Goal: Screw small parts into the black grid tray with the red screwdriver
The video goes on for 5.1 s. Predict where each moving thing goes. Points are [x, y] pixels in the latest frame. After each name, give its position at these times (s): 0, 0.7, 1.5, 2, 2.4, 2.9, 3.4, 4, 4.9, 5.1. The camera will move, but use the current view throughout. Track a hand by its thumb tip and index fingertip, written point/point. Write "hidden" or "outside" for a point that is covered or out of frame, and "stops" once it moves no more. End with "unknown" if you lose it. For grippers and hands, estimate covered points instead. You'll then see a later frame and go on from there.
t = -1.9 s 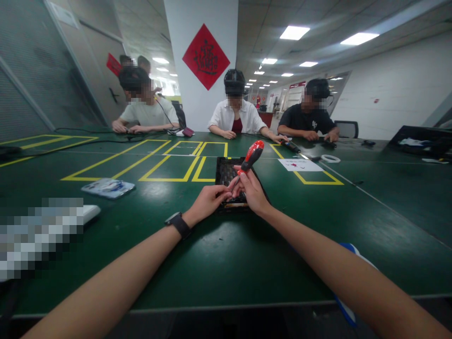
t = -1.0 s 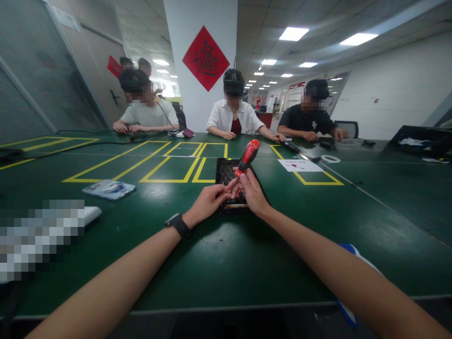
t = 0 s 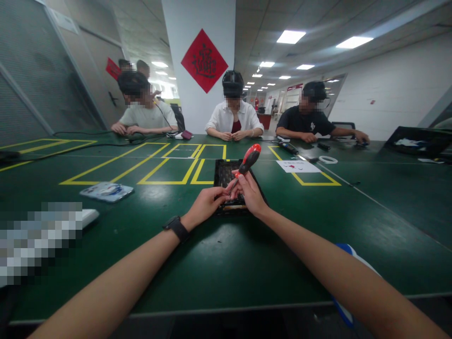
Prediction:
red and black screwdriver: [245, 165] [246, 165] [244, 164] [252, 168] [255, 171] [260, 170] [260, 171] [262, 170] [253, 171] [262, 168]
left hand: [230, 198]/[231, 198] [231, 199]/[228, 196] [228, 196]/[228, 200] [227, 193]/[230, 193] [217, 188]/[220, 183] [221, 191]/[223, 188] [224, 193]/[224, 187] [223, 192]/[226, 187] [221, 194]/[228, 188] [224, 191]/[230, 188]
right hand: [240, 176]/[235, 173] [240, 176]/[234, 173] [240, 177]/[233, 172] [245, 175]/[239, 171] [248, 172]/[246, 171] [252, 169]/[249, 170] [252, 170]/[247, 171] [254, 169]/[249, 170] [242, 178]/[237, 176] [253, 174]/[247, 177]

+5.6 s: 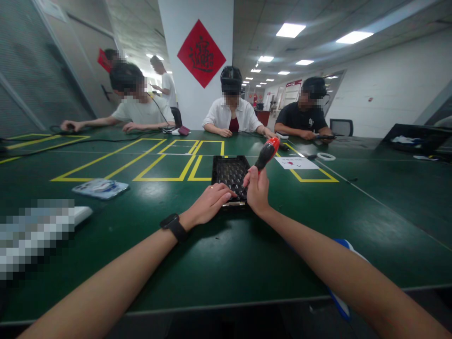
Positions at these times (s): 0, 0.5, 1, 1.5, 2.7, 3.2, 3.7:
red and black screwdriver: [261, 162] [262, 162] [263, 162] [265, 162] [266, 162] [265, 161] [272, 161]
right hand: [255, 169]/[249, 172] [256, 168]/[250, 172] [257, 168]/[251, 171] [260, 167]/[252, 170] [261, 166]/[254, 170] [260, 166]/[253, 170] [269, 162]/[261, 165]

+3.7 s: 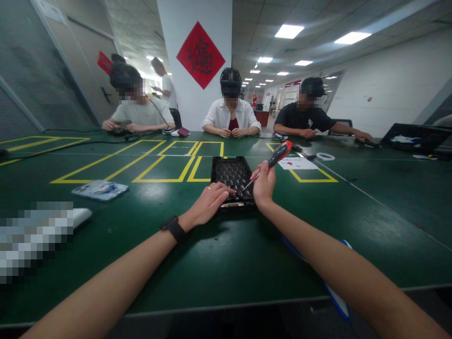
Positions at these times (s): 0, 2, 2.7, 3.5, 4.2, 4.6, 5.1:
red and black screwdriver: [271, 162] [264, 159] [250, 157] [251, 157] [254, 159] [248, 158] [247, 158]
left hand: [226, 192]/[236, 191] [259, 182]/[255, 181] [242, 194]/[241, 196] stops
right hand: [268, 163]/[260, 166] [254, 166]/[251, 168] [250, 170]/[243, 166] stops

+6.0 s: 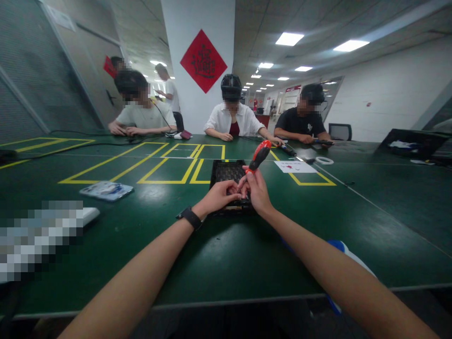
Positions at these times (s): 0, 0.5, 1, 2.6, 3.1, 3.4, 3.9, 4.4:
red and black screwdriver: [254, 164] [253, 163] [256, 165] [255, 170] [254, 169] [257, 169] [261, 170] [264, 169]
right hand: [251, 173]/[244, 168] [250, 173]/[244, 168] [251, 172]/[243, 169] [248, 172]/[246, 171] [247, 173]/[245, 173] [251, 172]/[249, 173] [256, 170]/[253, 171] [258, 169]/[254, 170]

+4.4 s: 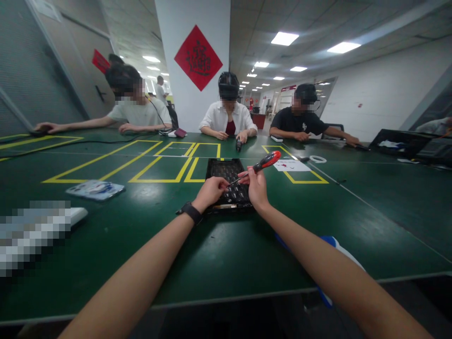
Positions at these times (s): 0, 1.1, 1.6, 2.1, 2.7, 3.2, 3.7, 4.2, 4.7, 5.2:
red and black screwdriver: [258, 167] [246, 169] [258, 165] [257, 163] [248, 165] [255, 163] [247, 156] [250, 163] stops
left hand: [228, 190]/[230, 188] [226, 186]/[227, 191] [225, 175]/[228, 182] [235, 179]/[234, 197] [236, 183]/[235, 201] [236, 183]/[234, 201] [241, 195]/[236, 196] [240, 195]/[239, 197] stops
right hand: [252, 168]/[249, 168] [238, 178]/[234, 172] [252, 171]/[247, 167] [251, 171]/[247, 169] [243, 176]/[241, 171] [251, 170]/[247, 169] [245, 162]/[240, 163] [249, 172]/[242, 169] stops

